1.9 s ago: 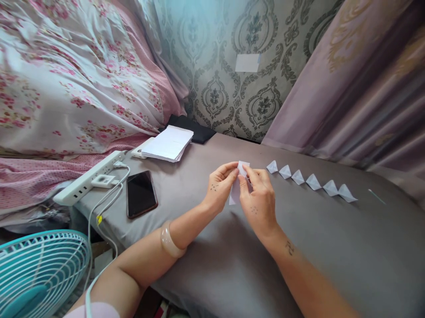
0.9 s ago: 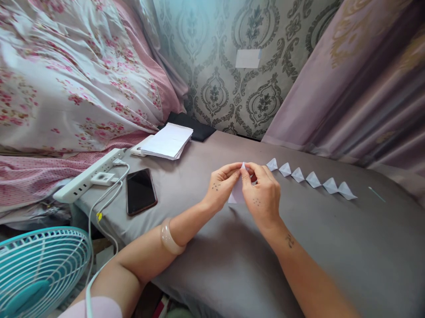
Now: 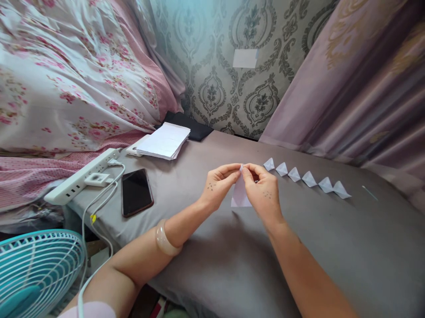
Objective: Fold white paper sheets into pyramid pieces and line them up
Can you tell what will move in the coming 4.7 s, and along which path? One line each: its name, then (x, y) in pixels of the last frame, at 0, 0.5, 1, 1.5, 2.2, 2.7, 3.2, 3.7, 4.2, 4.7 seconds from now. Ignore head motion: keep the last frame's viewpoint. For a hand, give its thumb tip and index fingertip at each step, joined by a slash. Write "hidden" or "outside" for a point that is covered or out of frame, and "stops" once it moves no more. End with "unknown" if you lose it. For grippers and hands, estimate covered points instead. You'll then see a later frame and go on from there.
white folded paper: (240, 190) (235, 188) (229, 184) (236, 190) (235, 190) (229, 189) (228, 189) (236, 191) (234, 197) (239, 202)
left hand: (244, 172)/(244, 167) (237, 165)/(236, 167) (228, 158)/(228, 159) (235, 163)/(234, 165) (236, 167)/(233, 169) (233, 165)/(231, 168) (233, 166)/(234, 166) (237, 167)/(237, 167) (237, 171)/(233, 175) (241, 177)/(236, 180)
right hand: (244, 168)/(240, 168) (235, 172)/(232, 173) (232, 176)/(238, 170) (233, 174)/(235, 179) (235, 170)/(235, 165) (233, 174)/(230, 164) (242, 185)/(231, 162) (245, 168)/(235, 168) (233, 174)/(234, 181) (236, 181)/(236, 187)

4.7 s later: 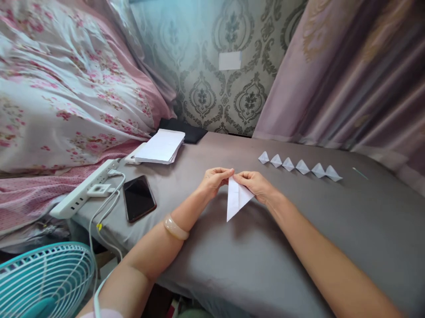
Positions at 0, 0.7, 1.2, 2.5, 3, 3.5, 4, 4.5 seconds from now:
white folded paper: (237, 195) (260, 196) (263, 198) (258, 195) (240, 183) (252, 184) (248, 185) (245, 187)
left hand: (237, 171)/(232, 175) (259, 181)/(257, 181) (262, 194)/(262, 192) (258, 201)/(257, 196) (240, 187)/(242, 188) (252, 190)/(246, 186) (248, 182)/(250, 180) (240, 179)/(246, 180)
right hand: (232, 176)/(234, 182) (264, 178)/(261, 180) (265, 179)/(260, 181) (259, 179)/(255, 180) (243, 189)/(248, 177) (258, 186)/(256, 175) (260, 191)/(254, 171) (258, 193)/(246, 175)

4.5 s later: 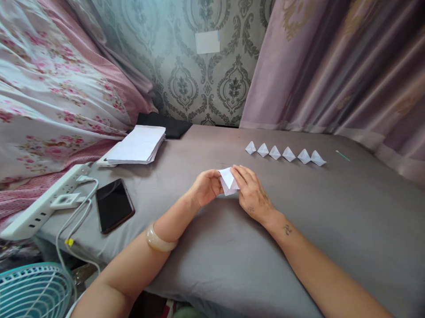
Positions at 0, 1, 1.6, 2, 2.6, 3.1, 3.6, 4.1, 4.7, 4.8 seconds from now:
white folded paper: (229, 180) (237, 178) (243, 187) (237, 185) (234, 188) (237, 188) (236, 188) (235, 187) (239, 187) (239, 187)
left hand: (223, 173)/(230, 173) (231, 172)/(234, 171) (238, 179)/(239, 180) (231, 180)/(230, 182) (224, 183)/(226, 185) (224, 185)/(231, 180) (225, 184)/(231, 185) (223, 183)/(230, 183) (236, 190)/(238, 193) (238, 192)/(237, 193)
right hand: (243, 186)/(230, 168) (245, 172)/(241, 171) (245, 172)/(241, 174) (242, 176)/(239, 182) (243, 183)/(243, 184) (246, 183)/(243, 181) (250, 199)/(234, 193) (249, 200)/(232, 194) (254, 197)/(238, 194) (254, 194)/(241, 189)

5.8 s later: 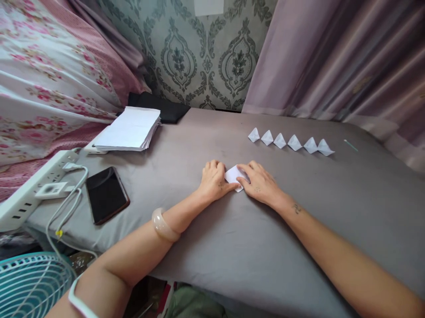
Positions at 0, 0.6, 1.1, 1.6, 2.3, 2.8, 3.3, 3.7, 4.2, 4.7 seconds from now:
white folded paper: (236, 177) (245, 172) (243, 165) (240, 165) (237, 172) stops
left hand: (240, 185)/(227, 171) (243, 174)/(235, 162) (239, 165)/(237, 164) (235, 174)/(241, 173) (219, 174)/(232, 175) (232, 180)/(232, 174) (229, 169)/(229, 172) (228, 167)/(226, 169) stops
right hand: (240, 177)/(238, 166) (244, 171)/(243, 166) (244, 169)/(247, 158) (250, 170)/(242, 170) (254, 187)/(238, 180) (248, 185)/(239, 177) (245, 175)/(242, 176) (249, 170)/(248, 174) (248, 169)/(251, 175) (256, 169)/(254, 174)

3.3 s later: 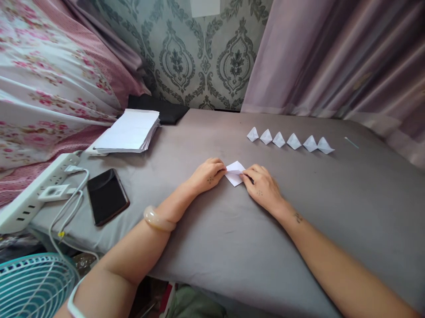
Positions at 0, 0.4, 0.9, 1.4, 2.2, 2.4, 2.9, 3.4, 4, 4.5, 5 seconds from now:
white folded paper: (235, 173) (236, 173) (237, 172) (238, 173) (237, 173) (238, 173) (239, 173) (232, 171) (234, 173) (242, 166) (241, 174)
left hand: (227, 170)/(227, 173) (226, 168)/(225, 170) (224, 167)/(223, 170) (224, 168)/(223, 170) (223, 168)/(226, 163) (225, 167)/(235, 166) (233, 174)/(239, 174) (207, 176)/(219, 175) (226, 169)/(223, 171) (235, 160)/(227, 158) (240, 166)/(240, 162)
right hand: (243, 176)/(240, 177) (247, 171)/(247, 175) (247, 170)/(249, 176) (254, 169)/(252, 174) (250, 172)/(252, 176) (250, 172)/(253, 173) (253, 167)/(244, 166) (233, 179)/(231, 172) (237, 169)/(235, 172) (247, 162)/(247, 155) (242, 168)/(241, 177)

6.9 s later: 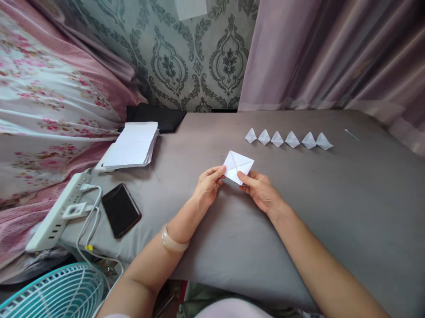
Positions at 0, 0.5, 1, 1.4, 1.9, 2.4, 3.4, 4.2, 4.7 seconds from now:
white folded paper: (238, 167) (237, 176) (235, 171) (234, 175) (232, 178) (232, 174) stops
left hand: (228, 167)/(225, 169) (232, 173)/(230, 171) (225, 171)/(224, 171) (225, 175)/(224, 177) (223, 182)/(222, 185) (222, 178)/(221, 180) (222, 177)/(218, 181) (221, 176)/(224, 170) (220, 179)/(233, 174)
right hand: (239, 172)/(235, 171) (238, 180)/(239, 185) (247, 174)/(242, 173) (247, 176)/(243, 178) (244, 182)/(241, 181) (243, 175)/(243, 177) (242, 174)/(246, 178) (242, 174)/(250, 178) (253, 170)/(248, 169)

